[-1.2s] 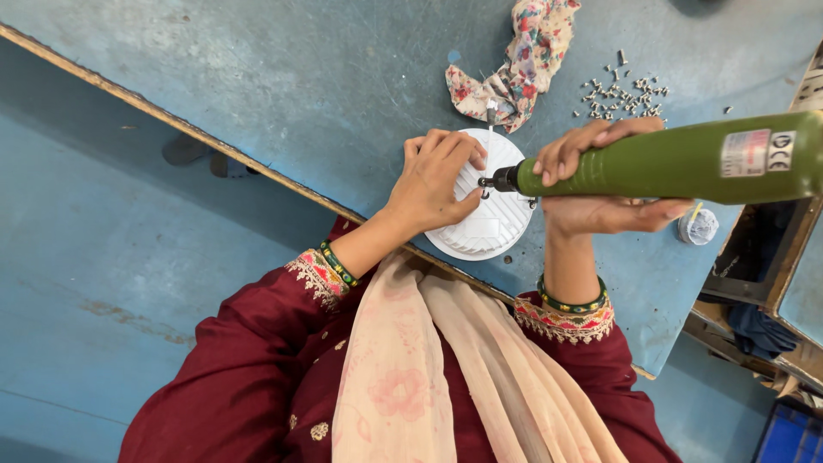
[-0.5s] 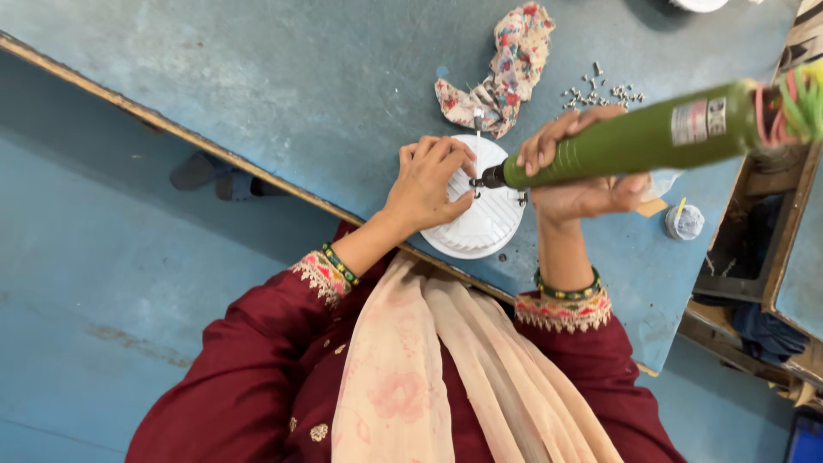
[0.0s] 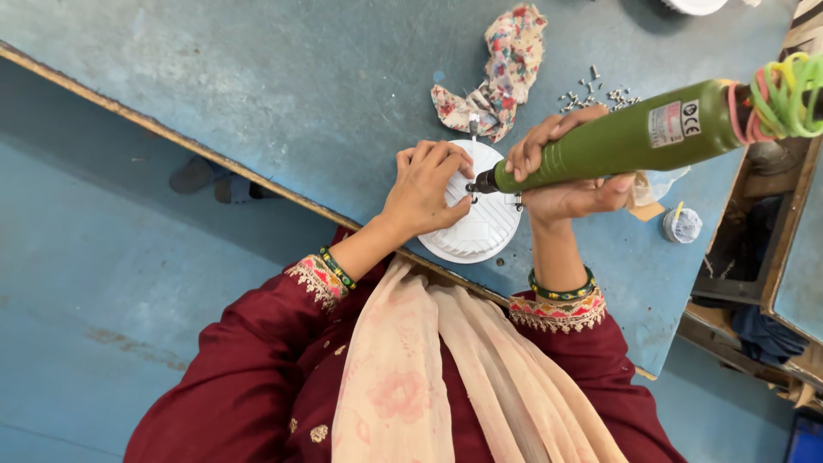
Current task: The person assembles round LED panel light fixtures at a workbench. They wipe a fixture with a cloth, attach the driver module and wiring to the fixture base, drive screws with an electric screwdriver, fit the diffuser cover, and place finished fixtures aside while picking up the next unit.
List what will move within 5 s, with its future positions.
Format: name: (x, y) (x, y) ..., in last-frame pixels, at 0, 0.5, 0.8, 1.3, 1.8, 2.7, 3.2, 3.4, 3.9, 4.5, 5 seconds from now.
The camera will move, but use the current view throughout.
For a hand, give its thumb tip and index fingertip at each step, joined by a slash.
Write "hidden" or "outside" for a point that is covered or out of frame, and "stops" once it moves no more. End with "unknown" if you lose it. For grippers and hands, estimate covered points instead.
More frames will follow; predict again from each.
green electric screwdriver: (620, 140) (590, 153) (620, 153) (641, 155) (633, 139) (708, 194) outside stops
round white LED panel fixture: (467, 202) (465, 202) (466, 198) (464, 200) (466, 203) (462, 198) (444, 200) (442, 199) (505, 124) outside outside
left hand: (465, 203)/(464, 179) (467, 203)/(466, 176) (467, 201)/(468, 173) (464, 205)/(478, 184) (465, 207)/(477, 186) (451, 193)/(448, 159) (441, 148)/(414, 146) (440, 145)/(414, 146) (501, 139)/(518, 95) outside (535, 101)/(556, 24)
right hand: (635, 186)/(564, 137) (601, 207)/(538, 145) (630, 189)/(563, 129) (656, 199)/(587, 138) (657, 190)/(581, 135) (660, 229)/(624, 156) (439, 257)/(495, 218) (436, 260)/(493, 222) (459, 259)/(504, 236) (467, 237)/(469, 223) (441, 246)/(467, 230)

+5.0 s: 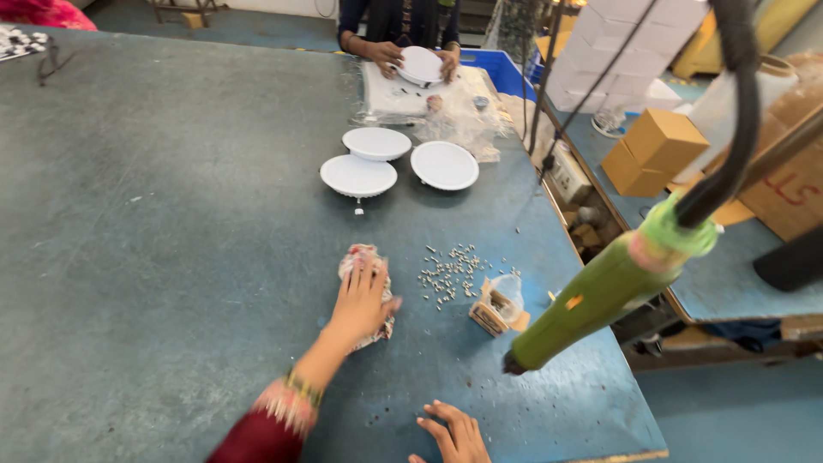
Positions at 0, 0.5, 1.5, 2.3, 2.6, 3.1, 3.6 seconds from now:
floral cloth: (366, 293) (368, 433) outside outside outside outside outside
left hand: (404, 293)/(384, 245) (351, 425)/(354, 397) outside outside/(307, 462) outside/(344, 446) outside/(331, 462) outside
right hand: (410, 450)/(423, 418) outside/(406, 406) outside (372, 400)/(327, 414) (373, 442)/(345, 437) (400, 452)/(368, 457) outside

